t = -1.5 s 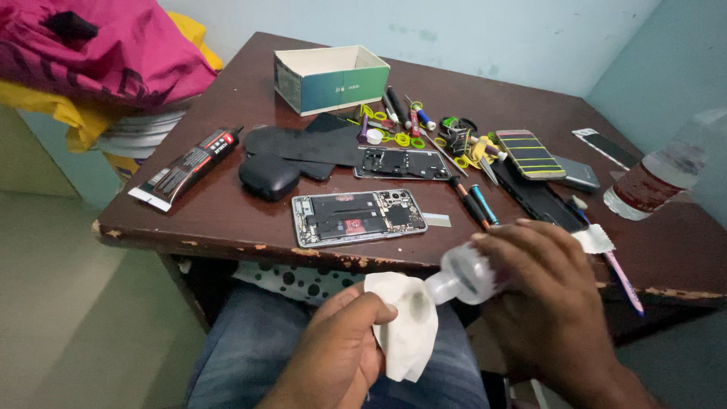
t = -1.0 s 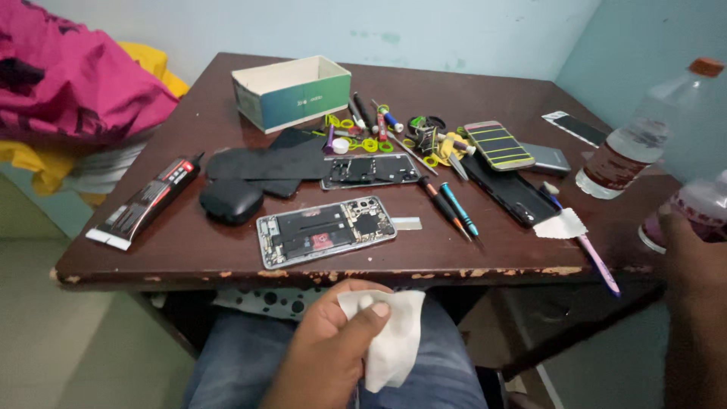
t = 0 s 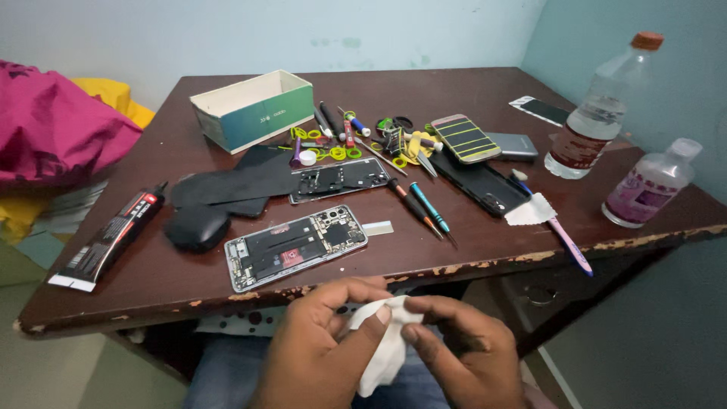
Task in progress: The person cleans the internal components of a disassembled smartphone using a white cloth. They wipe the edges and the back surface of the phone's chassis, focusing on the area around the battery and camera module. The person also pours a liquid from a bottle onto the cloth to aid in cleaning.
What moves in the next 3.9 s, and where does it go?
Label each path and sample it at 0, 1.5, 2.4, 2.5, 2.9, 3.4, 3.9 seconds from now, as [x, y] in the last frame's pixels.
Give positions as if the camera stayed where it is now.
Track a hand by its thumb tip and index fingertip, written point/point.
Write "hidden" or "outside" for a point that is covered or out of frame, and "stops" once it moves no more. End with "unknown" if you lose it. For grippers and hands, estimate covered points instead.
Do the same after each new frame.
white cleaning cloth: [384, 344] [436, 358] [453, 364] [460, 368] [447, 354] [439, 354] [414, 380]
opened smartphone chassis: [295, 247] [306, 246] [305, 276] [314, 341] [357, 405] outside [390, 399]
left hand: [387, 309]/[393, 299] [316, 277]/[302, 219] [338, 304]/[307, 241] [320, 349]/[328, 304] [295, 349]/[371, 342] [319, 351]/[401, 343] [352, 348]/[386, 348]
right hand: [412, 335]/[409, 308] [451, 321]/[444, 317] [456, 337]/[459, 325] [464, 339]/[466, 321] [436, 360]/[431, 345] [415, 359]/[406, 342] [406, 359]/[404, 340]

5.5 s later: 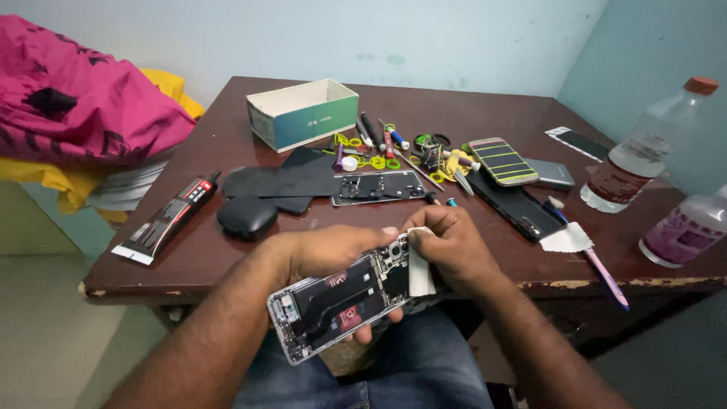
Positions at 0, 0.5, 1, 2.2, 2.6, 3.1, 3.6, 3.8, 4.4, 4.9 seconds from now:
white cleaning cloth: [420, 270] [420, 274] [415, 273] [415, 262] [416, 240] [406, 249] [404, 260] [396, 260] [385, 283] [397, 274]
opened smartphone chassis: [341, 299] [341, 299] [340, 290] [335, 275] [332, 263] [339, 270] [344, 270] [342, 269] [334, 253] [330, 232]
left hand: [388, 232]/[403, 292] [391, 232]/[408, 292] [371, 213]/[402, 266] [343, 194]/[396, 231] [324, 183]/[382, 210] [353, 242]/[382, 213] [353, 255]/[383, 217] [352, 251]/[377, 197] [336, 230]/[344, 204] [323, 209]/[322, 187]
right hand: [409, 235]/[405, 240] [410, 242]/[403, 241] [414, 248]/[397, 231] [411, 228]/[401, 226] [424, 216]/[415, 204] [404, 219]/[398, 211] [403, 214]/[403, 222] [397, 216]/[396, 224] [373, 241]/[382, 247] [386, 242]/[387, 240]

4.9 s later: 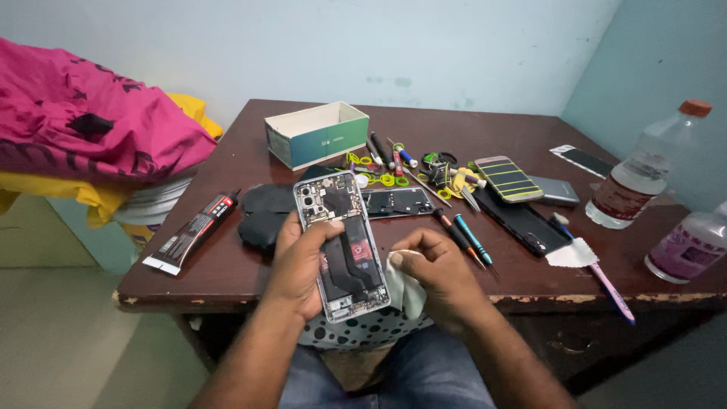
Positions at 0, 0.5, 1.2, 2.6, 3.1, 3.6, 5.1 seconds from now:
white cleaning cloth: [407, 286] [395, 293] [396, 292] [380, 286] [383, 301] [385, 290] [388, 294]
opened smartphone chassis: [343, 247] [346, 253] [341, 249] [344, 254] [350, 255] stops
left hand: [337, 225]/[335, 205] [364, 230]/[356, 213] [354, 221]/[348, 207] [361, 229]/[354, 209] [367, 235]/[359, 218] [369, 235]/[358, 217] [372, 239]/[366, 220]
right hand: [395, 256]/[396, 255] [382, 261]/[381, 258] [381, 260]/[382, 261] [381, 274]/[382, 263] [385, 280]/[384, 272] [387, 265]/[382, 257] [390, 274]/[382, 265]

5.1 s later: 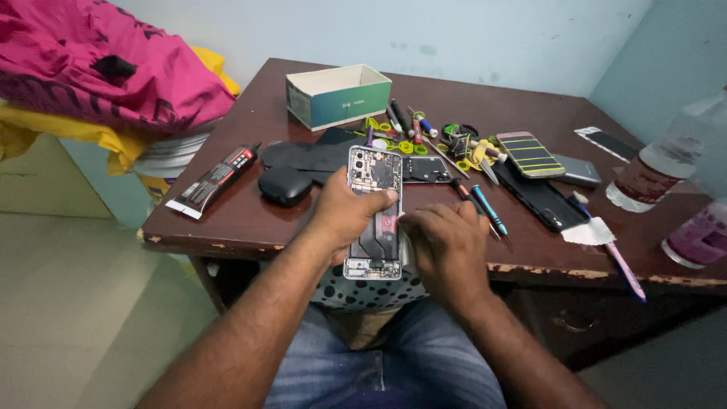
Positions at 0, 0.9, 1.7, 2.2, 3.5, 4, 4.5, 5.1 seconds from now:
white cleaning cloth: [407, 250] [404, 250] [419, 277] [393, 263] [425, 237] [427, 243] [437, 238] [437, 250]
opened smartphone chassis: [374, 214] [376, 213] [369, 204] [367, 184] [382, 281] stops
left hand: [393, 196]/[389, 178] [397, 196]/[392, 179] [384, 181]/[382, 164] [339, 150]/[354, 140] [393, 229]/[428, 233] [383, 230]/[424, 228] [384, 230]/[414, 200] [385, 225]/[419, 208]
right hand: [410, 230]/[402, 221] [411, 261]/[407, 250] [434, 269]/[429, 265] [417, 239]/[407, 240] [420, 209]/[416, 208] [424, 215]/[423, 218] [456, 207]/[446, 208] [432, 225]/[432, 212]

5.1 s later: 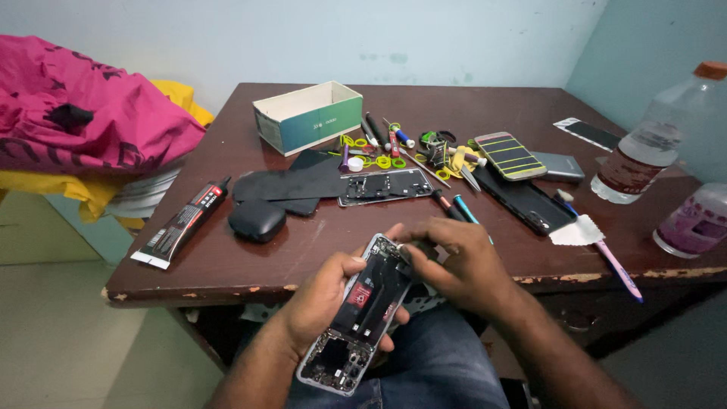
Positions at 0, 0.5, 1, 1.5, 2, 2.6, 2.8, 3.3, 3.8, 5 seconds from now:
white cleaning cloth: [416, 278] [428, 284] [429, 282] [415, 284] [414, 283] [421, 286] [436, 293] [440, 297] [434, 300] [425, 295]
left hand: [358, 258]/[395, 233] [358, 236]/[401, 281] [357, 237]/[394, 285] [358, 238]/[399, 284] [359, 239]/[400, 292] [360, 240]/[399, 289] [363, 235]/[402, 283] [354, 232]/[383, 222] [355, 236]/[384, 226] [359, 236]/[389, 225]
right hand: [408, 253]/[407, 238] [407, 248]/[404, 243] [393, 247]/[382, 242] [389, 247]/[388, 248] [390, 244]/[389, 248] [399, 253]/[387, 247] [414, 267]/[387, 249] [417, 270]/[391, 250] [415, 267]/[405, 261] [412, 259]/[404, 259]

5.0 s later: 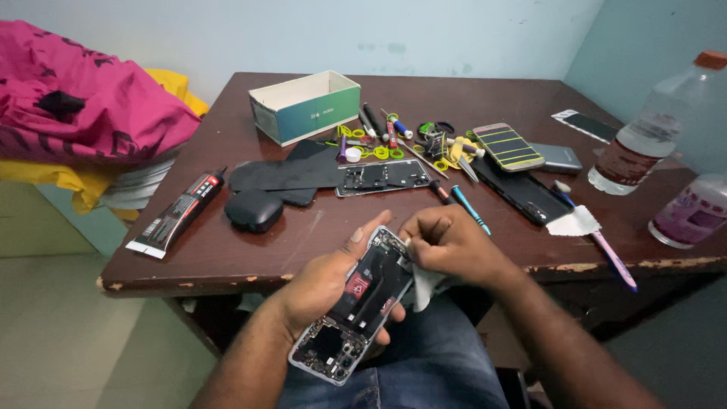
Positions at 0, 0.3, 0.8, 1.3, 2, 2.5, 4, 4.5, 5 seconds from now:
white cleaning cloth: [424, 286] [428, 288] [433, 256] [425, 250] [423, 254] [419, 252] [415, 263] [418, 260] [419, 245]
opened smartphone chassis: [352, 306] [354, 303] [377, 290] [384, 248] [381, 252] [379, 250] [374, 244] [373, 246] [376, 252]
left hand: [356, 226]/[387, 216] [349, 223]/[380, 213] [383, 232]/[395, 210] [381, 190]/[398, 173] [372, 188]/[391, 173] [365, 189]/[385, 176] [354, 183]/[374, 177] [360, 182]/[377, 179] [371, 190]/[386, 184]
right hand: [410, 250]/[402, 250] [423, 260]/[392, 245] [418, 228]/[405, 220] [422, 219]/[406, 178] [418, 218]/[399, 176] [416, 207]/[395, 174] [405, 229]/[394, 166] [406, 213]/[398, 178] [414, 192]/[402, 188]

